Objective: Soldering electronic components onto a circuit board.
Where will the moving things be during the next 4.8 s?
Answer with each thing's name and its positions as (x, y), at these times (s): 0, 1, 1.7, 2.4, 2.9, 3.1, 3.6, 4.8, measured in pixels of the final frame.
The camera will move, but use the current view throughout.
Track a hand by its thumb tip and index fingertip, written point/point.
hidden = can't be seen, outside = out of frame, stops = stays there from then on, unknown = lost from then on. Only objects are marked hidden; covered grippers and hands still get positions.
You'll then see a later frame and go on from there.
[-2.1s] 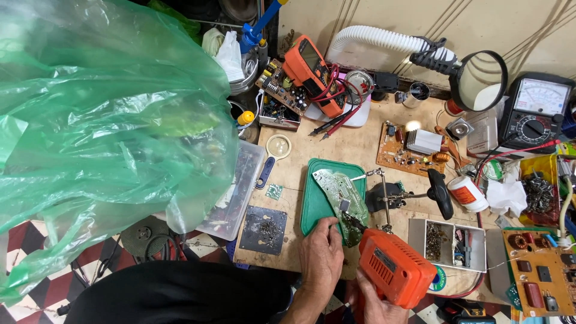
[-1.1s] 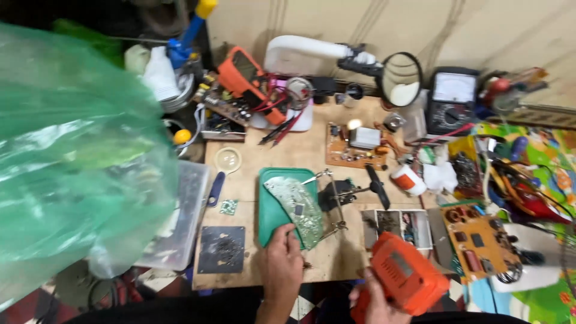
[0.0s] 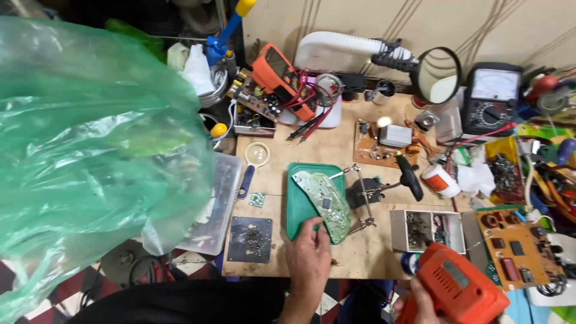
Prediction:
orange soldering gun: (457, 286) (380, 267) (379, 265) stops
right hand: (415, 277)/(401, 283) (343, 274)/(379, 252) (342, 270)/(369, 250) (342, 267)/(361, 252) (342, 266)/(359, 251) (342, 267)/(359, 252) (342, 268)/(367, 245) (341, 267)/(363, 248)

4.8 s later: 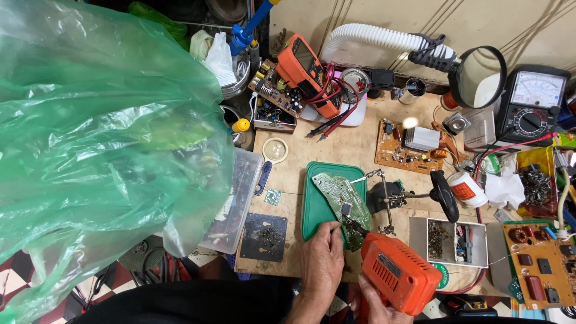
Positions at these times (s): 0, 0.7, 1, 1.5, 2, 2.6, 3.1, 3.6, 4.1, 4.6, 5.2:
orange soldering gun: (399, 273) (407, 278) (411, 280) (410, 281) (407, 280) (404, 279) stops
right hand: (360, 275)/(383, 257) (369, 276)/(372, 273) (372, 277)/(374, 274) (370, 280)/(377, 275) (368, 280)/(377, 273) (365, 280)/(377, 270) (362, 280)/(381, 268) (363, 280)/(387, 265) (364, 280)/(380, 270) (363, 279)/(382, 268) (362, 280)/(383, 266)

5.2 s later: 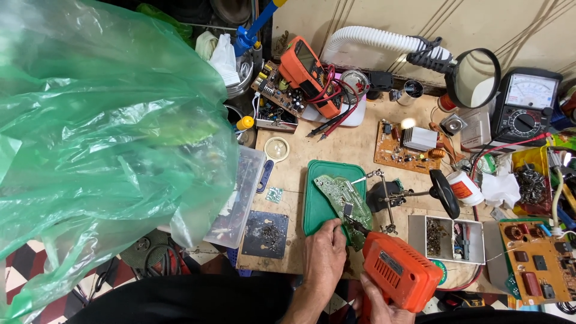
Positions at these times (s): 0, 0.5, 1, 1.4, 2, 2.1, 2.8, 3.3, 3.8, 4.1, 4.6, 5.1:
orange soldering gun: (400, 272) (400, 272) (401, 271) (400, 272) (401, 271) (401, 271) (404, 271) (476, 302) (499, 263) (461, 248) (459, 240) (467, 251)
left hand: (338, 231)/(339, 220) (336, 230)/(339, 220) (336, 230)/(340, 219) (336, 231)/(340, 220) (338, 232)/(341, 222) (336, 230)/(340, 221) (337, 232)/(338, 209) (338, 232)/(335, 216) (354, 246)/(351, 235) (356, 245)/(356, 240) (353, 243)/(354, 240) (357, 266)/(359, 256)
right hand: (362, 274)/(382, 260) (362, 274)/(382, 263) (363, 273)/(376, 261) (363, 275)/(375, 263) (363, 274)/(380, 261) (364, 273)/(377, 262) (366, 272)/(387, 257) (426, 279)/(434, 273) (496, 290)/(510, 274) (464, 269)/(493, 253) (465, 263)/(477, 243) (343, 286)/(345, 246)

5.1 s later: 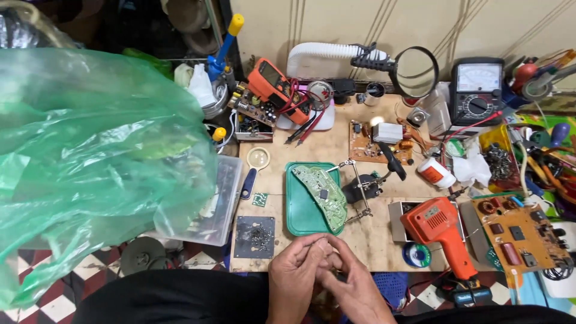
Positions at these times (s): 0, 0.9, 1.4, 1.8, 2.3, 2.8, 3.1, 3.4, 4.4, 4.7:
curved green circuit board: (323, 193) (323, 193) (323, 193) (323, 193) (323, 193) (324, 193) (324, 194) (323, 195) (313, 194) (312, 195)
left hand: (324, 245)/(327, 236) (306, 225)/(310, 224) (324, 239)/(327, 228) (322, 230)/(325, 219) (324, 216)/(310, 211) (329, 208)/(322, 208) (328, 209)/(322, 209) (327, 210)/(322, 210) (305, 212)/(302, 205) (304, 214)/(302, 204)
right hand: (315, 266)/(319, 233) (353, 249)/(346, 250) (346, 250)/(335, 236) (349, 252)/(339, 250) (383, 233)/(380, 231) (385, 230)/(387, 216) (360, 217)/(354, 231) (353, 221)/(352, 220) (344, 192)/(344, 193) (338, 176)/(335, 175)

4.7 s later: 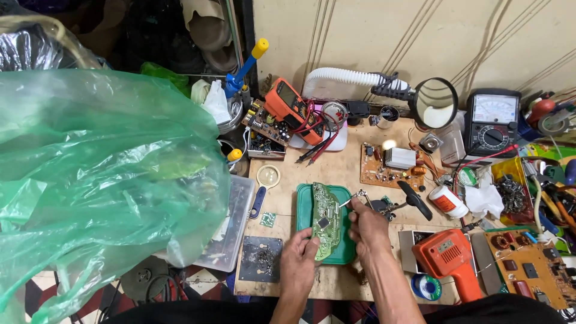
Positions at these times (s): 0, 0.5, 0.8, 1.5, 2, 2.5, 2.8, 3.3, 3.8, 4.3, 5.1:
curved green circuit board: (325, 221) (315, 227) (304, 226) (345, 251) (350, 253) (317, 237) (317, 230) stops
left hand: (317, 240)/(314, 228) (299, 244)/(302, 233) (283, 237)/(288, 227) (326, 228)/(315, 218) (332, 231)/(313, 220) (307, 241)/(281, 249) (318, 242)/(307, 242) (350, 275)/(350, 275) (341, 274)/(342, 274) (344, 263)/(343, 269) (292, 250)/(283, 250)
right hand: (353, 202)/(349, 200) (347, 200)/(343, 203) (359, 224)/(347, 221) (372, 273)/(363, 264) (373, 275)/(360, 290) (387, 285)/(401, 249) (380, 282)/(386, 246) (354, 290)/(360, 246) (350, 291)/(352, 249) (350, 283)/(344, 267) (352, 260)/(350, 257)

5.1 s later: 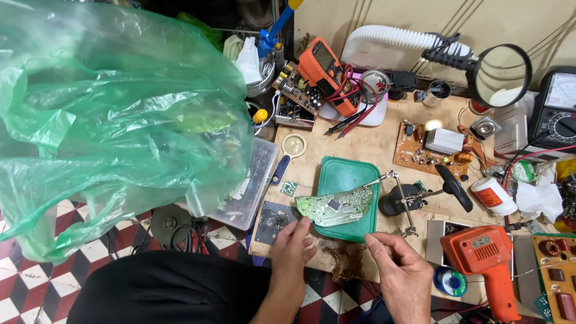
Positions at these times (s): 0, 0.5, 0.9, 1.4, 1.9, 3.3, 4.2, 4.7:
curved green circuit board: (334, 206) (328, 205) (339, 217) (343, 222) stops
left hand: (307, 221)/(299, 221) (312, 221)/(312, 225) (312, 227)/(313, 229) (314, 229)/(317, 229) (314, 231)/(315, 230) (318, 231)/(315, 234) (321, 232)/(320, 230) (322, 233)/(323, 228)
right hand: (370, 240)/(368, 238) (367, 240)/(364, 240) (363, 243)/(360, 245) (367, 249)/(365, 250) (367, 250)/(365, 251) (368, 246)/(367, 248) (370, 243)/(368, 240) (369, 241)/(368, 236)

